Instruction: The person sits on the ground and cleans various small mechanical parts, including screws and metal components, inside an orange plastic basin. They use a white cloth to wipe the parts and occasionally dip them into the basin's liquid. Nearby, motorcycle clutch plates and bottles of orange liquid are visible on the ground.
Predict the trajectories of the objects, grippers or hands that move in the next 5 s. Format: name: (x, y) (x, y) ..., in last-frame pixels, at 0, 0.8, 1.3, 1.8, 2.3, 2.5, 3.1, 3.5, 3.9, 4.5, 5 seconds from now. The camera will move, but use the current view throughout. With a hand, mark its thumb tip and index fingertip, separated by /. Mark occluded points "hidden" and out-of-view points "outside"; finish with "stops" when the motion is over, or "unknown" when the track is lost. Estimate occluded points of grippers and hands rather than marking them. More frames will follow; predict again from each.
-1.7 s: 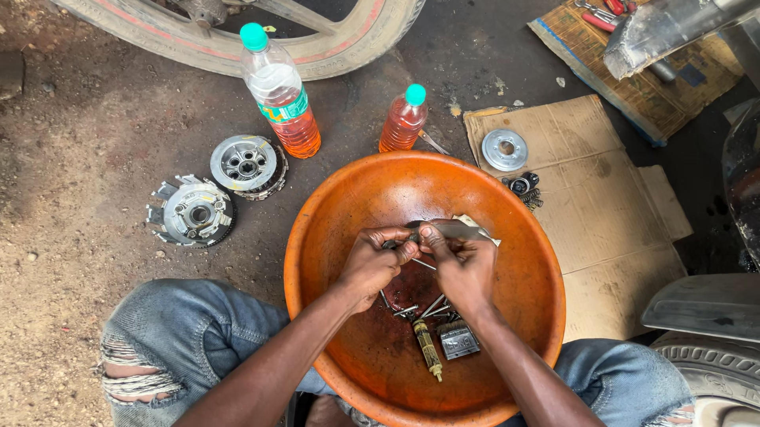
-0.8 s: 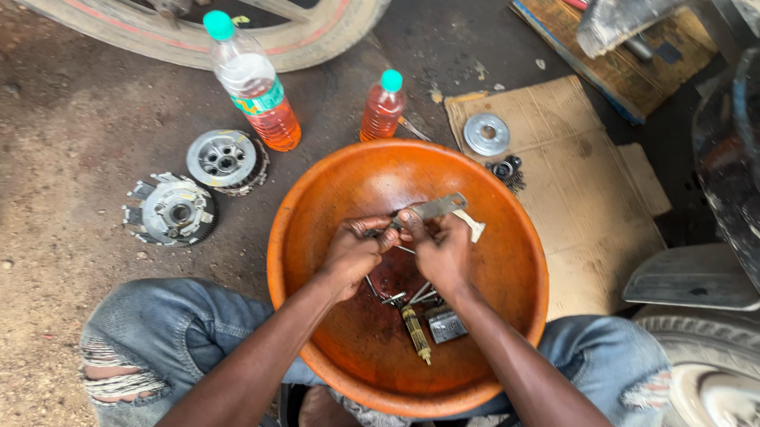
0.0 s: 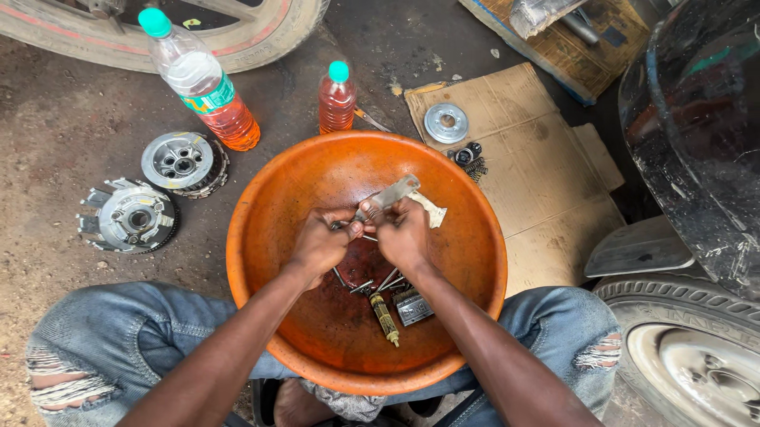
flat steel scraper blade: (389, 197) (408, 196) (401, 198) (396, 195) (398, 195) (399, 198) (396, 200) (404, 197) (394, 200) (398, 198) (392, 201)
handful of small metal nuts: (347, 224) (356, 246) (358, 246) (357, 250) (358, 248) (357, 242) (357, 225) (349, 244) stops
left hand: (362, 225)/(369, 221) (366, 214)/(377, 220) (364, 209)/(374, 217) (362, 215)/(373, 216) (363, 213)/(369, 221) (365, 215)/(376, 213) (368, 221)/(374, 208) (353, 213)/(360, 221) stops

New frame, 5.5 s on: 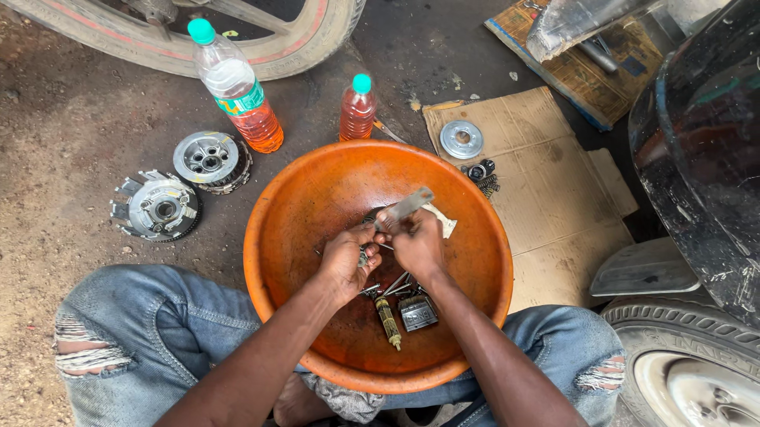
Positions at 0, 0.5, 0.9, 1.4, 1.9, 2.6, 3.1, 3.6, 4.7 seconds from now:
handful of small metal nuts: (362, 254) (361, 257) (366, 259) (373, 234) (371, 233) (357, 255) (352, 256) (352, 257) (358, 235)
left hand: (372, 227)/(376, 227) (372, 234)/(379, 236) (377, 231)/(384, 231) (375, 232)/(384, 226) (372, 232)/(381, 232) (368, 231)/(377, 226) (365, 229)/(376, 226) (366, 232)/(374, 227) (363, 248)/(368, 233)

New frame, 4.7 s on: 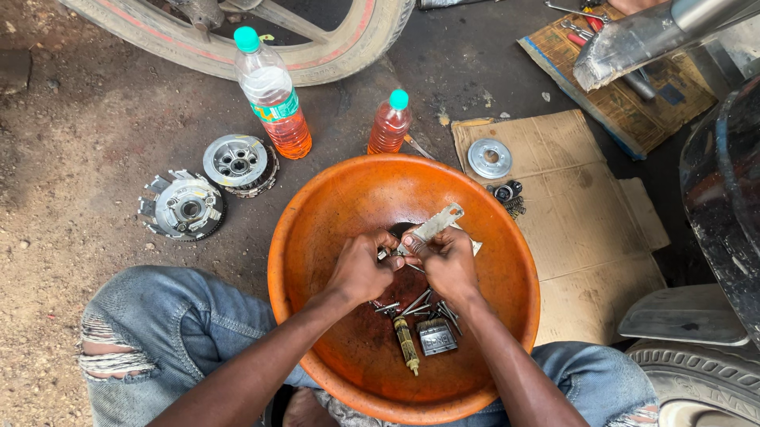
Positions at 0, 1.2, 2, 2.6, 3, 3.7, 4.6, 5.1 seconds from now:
flat steel scraper blade: (432, 228) (406, 264) stops
handful of small metal nuts: (386, 254) (365, 242) (378, 243) (388, 254) (384, 259) (386, 259) (391, 254) (393, 259)
cream and red emery cloth: (473, 246) (445, 226) (430, 241) (410, 241) (413, 239) (434, 236) (412, 242) (416, 243)
left hand: (391, 268)/(396, 252) (375, 225)/(384, 231) (389, 210)/(401, 228) (394, 224)/(400, 237) (395, 222)/(399, 242) (398, 224)/(405, 243) (397, 231)/(401, 246) (398, 240)/(401, 254)
right hand: (411, 242)/(409, 239) (440, 247)/(444, 235) (424, 219)/(421, 221) (411, 231)/(412, 225) (414, 231)/(413, 227) (430, 221)/(431, 225) (414, 230)/(419, 225) (419, 224)/(437, 219)

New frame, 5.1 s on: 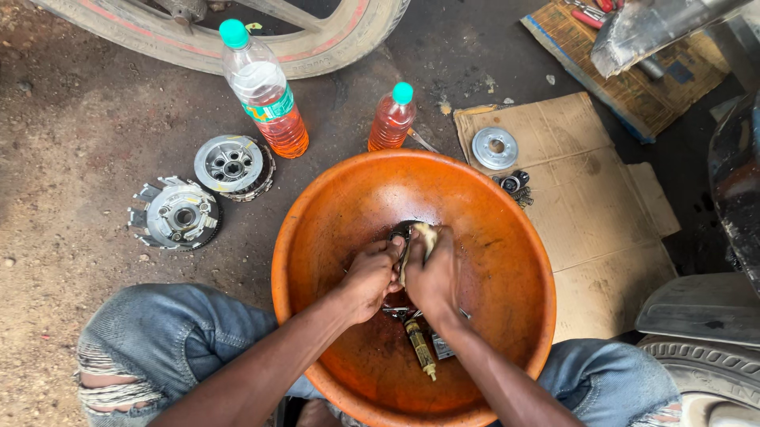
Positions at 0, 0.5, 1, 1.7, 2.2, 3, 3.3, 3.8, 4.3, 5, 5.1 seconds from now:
cream and red emery cloth: (419, 246) (424, 243) (428, 238) (427, 240) (430, 238) (447, 223) (440, 237) (439, 229) (435, 230) (432, 238) (420, 244)
left hand: (400, 243)/(404, 258) (404, 238)/(409, 259) (405, 237)/(407, 257) (409, 246)/(412, 252) (410, 258)/(410, 259) (409, 248)/(416, 254) (402, 240)/(400, 246) (409, 251)/(411, 256) (407, 252)/(407, 258) (398, 236)/(410, 252) (401, 238)/(409, 256)
right hand: (423, 227)/(441, 220) (424, 231)/(436, 226) (422, 230)/(431, 227) (424, 225)/(428, 227) (425, 226)/(432, 225) (446, 218)/(454, 215) (439, 222)/(441, 226) (431, 227)/(433, 226) (425, 226)/(427, 226) (429, 219)/(426, 221) (420, 228)/(422, 227)

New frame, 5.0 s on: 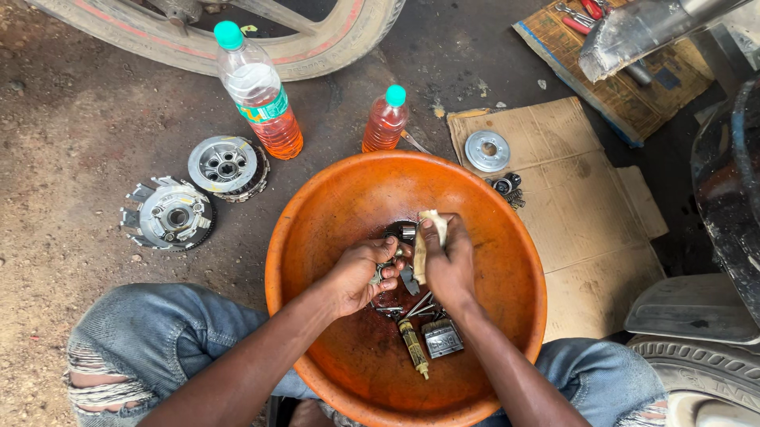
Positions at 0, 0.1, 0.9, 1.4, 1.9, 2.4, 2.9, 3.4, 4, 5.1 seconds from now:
flat steel scraper blade: (408, 278) (408, 278) (408, 278) (408, 278) (408, 278) (408, 278) (405, 263) (438, 217) (452, 235) (462, 224)
handful of small metal nuts: (381, 270) (387, 272) (395, 266) (374, 249) (363, 248) (358, 241) (363, 242) (395, 241) stops
cream and red emery cloth: (427, 240) (414, 245) (423, 228) (432, 269) (451, 277) (435, 249) (476, 283) (466, 284) (470, 317) (470, 317)
small dark metal fastener: hidden hidden hidden hidden hidden hidden hidden hidden (404, 286) (410, 252)
left hand: (394, 238)/(406, 254) (397, 240)/(404, 258) (397, 242)/(405, 268) (382, 224)/(394, 245) (379, 221)/(382, 229) (360, 217)/(364, 226) (366, 212)/(377, 228) (404, 315)/(397, 296) (411, 304)/(412, 291) (408, 264)/(410, 246)
right hand: (424, 221)/(422, 223) (415, 230)/(417, 229) (423, 218)/(425, 223) (428, 243)/(429, 246) (450, 254)/(455, 246) (426, 247)/(437, 233) (405, 279)/(415, 260) (438, 240)/(441, 227) (431, 248)/(435, 242) (427, 237)/(425, 235)

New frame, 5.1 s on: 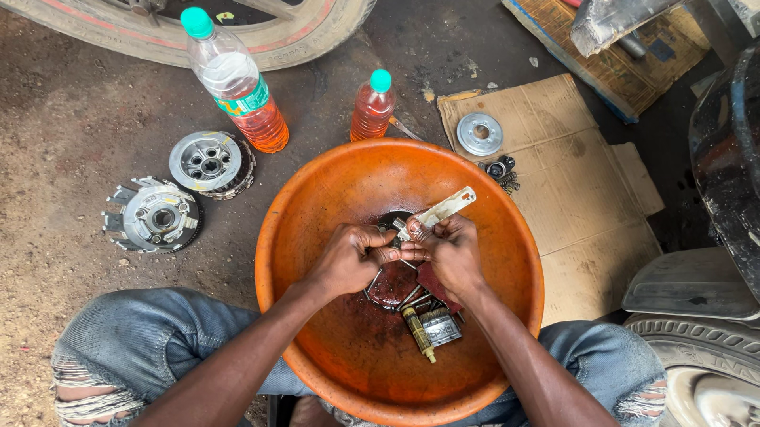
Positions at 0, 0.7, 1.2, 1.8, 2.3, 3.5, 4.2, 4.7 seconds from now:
flat steel scraper blade: (439, 212) (424, 225) (422, 224) (414, 232) (421, 234) (445, 219) (437, 220) (427, 217)
small dark metal fastener: (397, 243) (392, 259) (389, 259) (390, 261) (387, 257) (394, 237) (394, 241) (386, 244)
left hand: (395, 255)/(396, 237) (373, 271)/(393, 255) (371, 275)/(392, 251) (370, 271)/(394, 257) (380, 267)/(399, 259) (398, 249)/(408, 241) (397, 251)/(408, 247) (388, 256)/(397, 239)
right hand: (413, 227)/(411, 225) (402, 243)/(401, 248) (403, 249)/(407, 248) (403, 256)/(399, 255) (397, 254)/(396, 254) (413, 231)/(411, 226) (409, 233)/(405, 230) (402, 237)/(399, 234)

